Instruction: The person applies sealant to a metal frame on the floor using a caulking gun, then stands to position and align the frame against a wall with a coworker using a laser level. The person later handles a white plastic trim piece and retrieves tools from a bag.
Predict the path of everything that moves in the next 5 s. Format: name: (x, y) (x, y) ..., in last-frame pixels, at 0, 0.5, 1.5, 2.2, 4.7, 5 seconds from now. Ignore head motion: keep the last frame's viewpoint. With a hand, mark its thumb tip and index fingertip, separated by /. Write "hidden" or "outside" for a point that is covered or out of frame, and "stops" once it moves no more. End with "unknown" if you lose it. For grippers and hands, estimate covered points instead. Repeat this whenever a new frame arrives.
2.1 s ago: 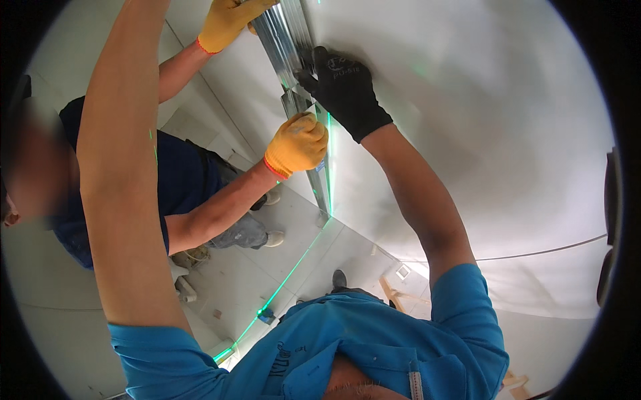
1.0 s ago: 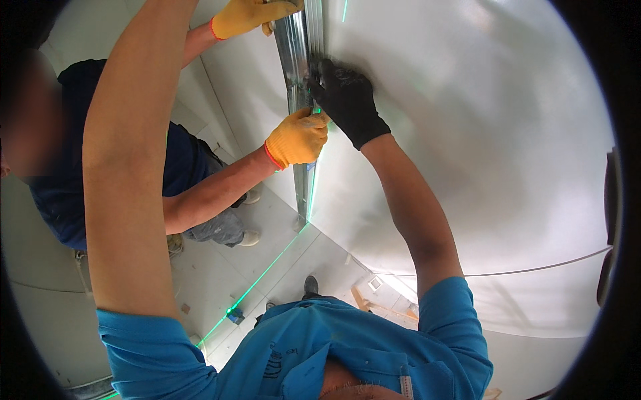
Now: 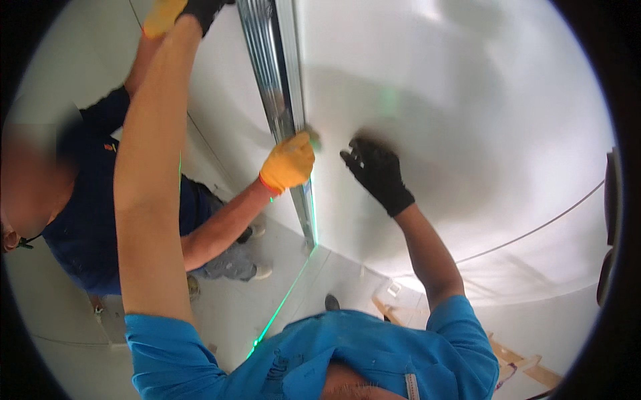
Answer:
long silver metal frame profile: (281, 85) (268, 30) (270, 7) (267, 3) (274, 106) (275, 102)
right hand: (347, 154)/(355, 148) (345, 158)/(355, 153) (347, 156)/(354, 152) (348, 151)/(355, 151) (276, 193)/(277, 176) (274, 187)/(274, 171)

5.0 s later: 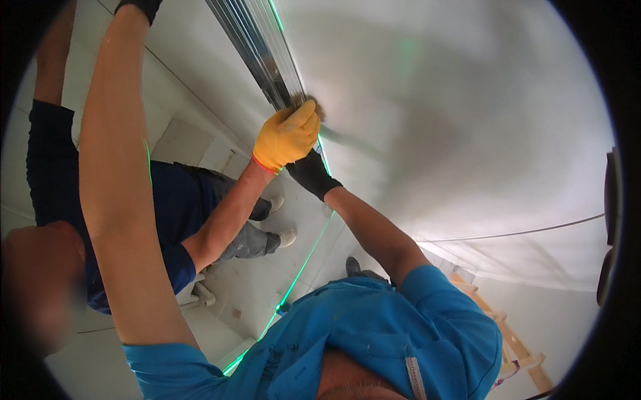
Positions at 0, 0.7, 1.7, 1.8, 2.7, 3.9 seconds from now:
long silver metal frame profile: (274, 70) (262, 83) (263, 74) (267, 72) (241, 126) (239, 213)
right hand: (283, 160)/(282, 144) (270, 143)/(296, 112) (279, 137)/(292, 111) (282, 140)/(294, 113) (292, 185)/(294, 160) (401, 255)/(401, 242)

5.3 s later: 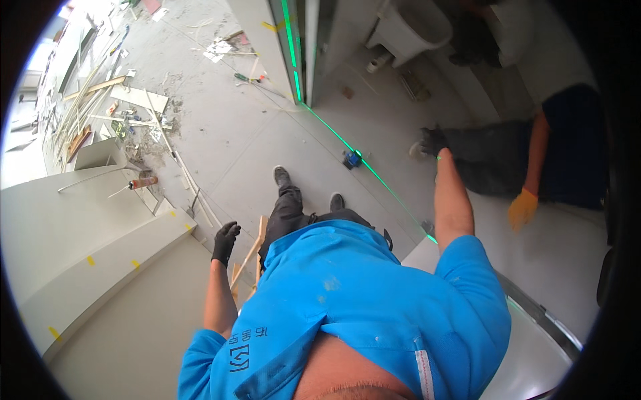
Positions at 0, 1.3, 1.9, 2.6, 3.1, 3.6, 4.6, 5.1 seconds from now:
left hand: (235, 227)/(237, 223) (138, 160)/(136, 160) (110, 64)/(114, 65) (110, 69)/(112, 71) (101, 51)/(103, 53) (95, 51)/(95, 51) (96, 46)/(97, 48) (117, 27)/(120, 26)
right hand: (416, 142)/(420, 130) (239, 37)/(244, 42) (211, 28)/(214, 33) outside outside outside outside outside

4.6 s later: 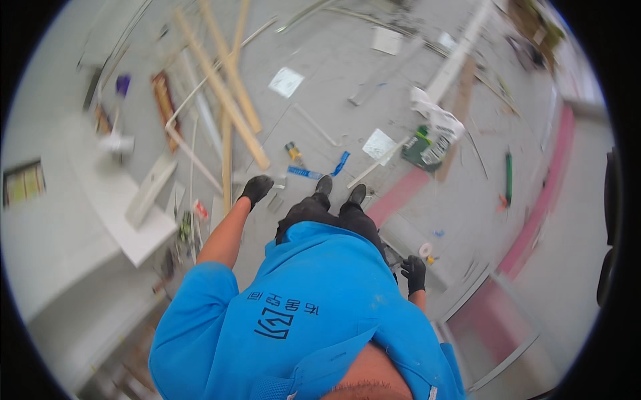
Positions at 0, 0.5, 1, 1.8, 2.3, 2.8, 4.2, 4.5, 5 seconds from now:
left hand: (270, 184)/(267, 187) (290, 253)/(292, 257) (294, 260)/(298, 264) (262, 235)/(267, 235) (276, 236)/(280, 237) (326, 206)/(330, 206) (300, 142)/(302, 142) (303, 138)/(304, 140) (304, 150)/(312, 152)
right hand: (411, 256)/(407, 257) (455, 197)/(454, 198) (417, 164)/(416, 165) (416, 175)/(413, 170) (401, 118)/(400, 118) (336, 25)/(339, 27) (242, 33)/(244, 33) (243, 36)/(243, 36) (185, 58)/(185, 53)

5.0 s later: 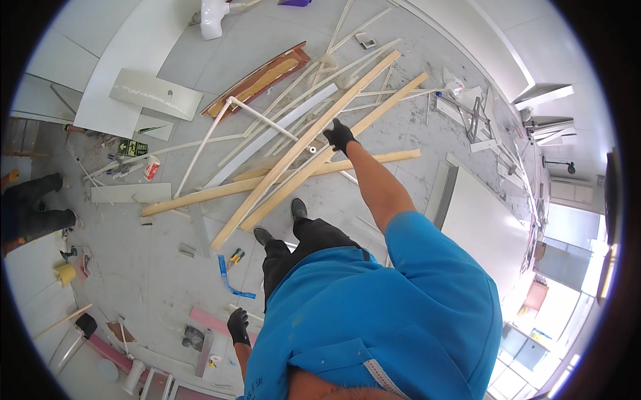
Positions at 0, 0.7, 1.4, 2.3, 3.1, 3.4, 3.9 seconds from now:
long white trim board with tan underside: (306, 140) (306, 140) (290, 181) (270, 183) (229, 215) (232, 213) (230, 207)
left hand: (239, 309)/(240, 308) (260, 283)/(260, 282) (244, 222)/(241, 222) (189, 261)/(166, 261) (146, 348)/(144, 330) (157, 354)/(153, 333) (160, 355)/(135, 321)
right hand: (322, 131)/(332, 121) (333, 249)/(332, 238) (329, 253)/(326, 238) (238, 206)/(235, 198) (161, 340)/(147, 329) (171, 335)/(153, 330) (191, 298)/(185, 283)

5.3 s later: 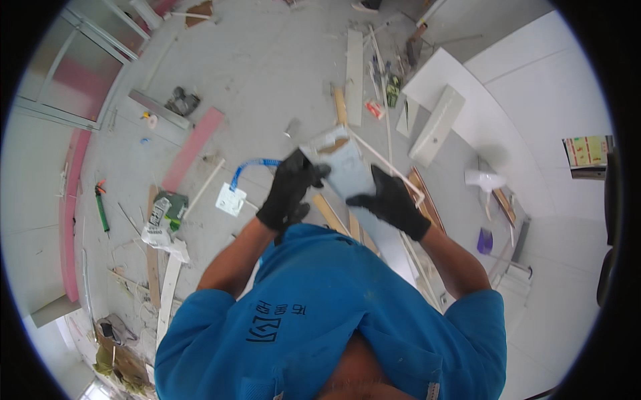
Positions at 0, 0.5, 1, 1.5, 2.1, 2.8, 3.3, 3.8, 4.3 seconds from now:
long white trim board with tan underside: (373, 212) (395, 190) (484, 214) (497, 258) (530, 287) (533, 349) (513, 381) (508, 368) (501, 357)
left hand: (320, 168)/(322, 155) (361, 154)/(364, 130) (466, 234)/(475, 214) (497, 255)/(498, 235) (514, 226)/(534, 220) (535, 347)/(546, 337) (505, 368)/(514, 361) (514, 370)/(521, 364) (488, 345)/(494, 339)
right hand: (349, 205)/(362, 172) (374, 164)/(380, 140) (478, 247)/(493, 214) (492, 260)/(512, 246) unknown

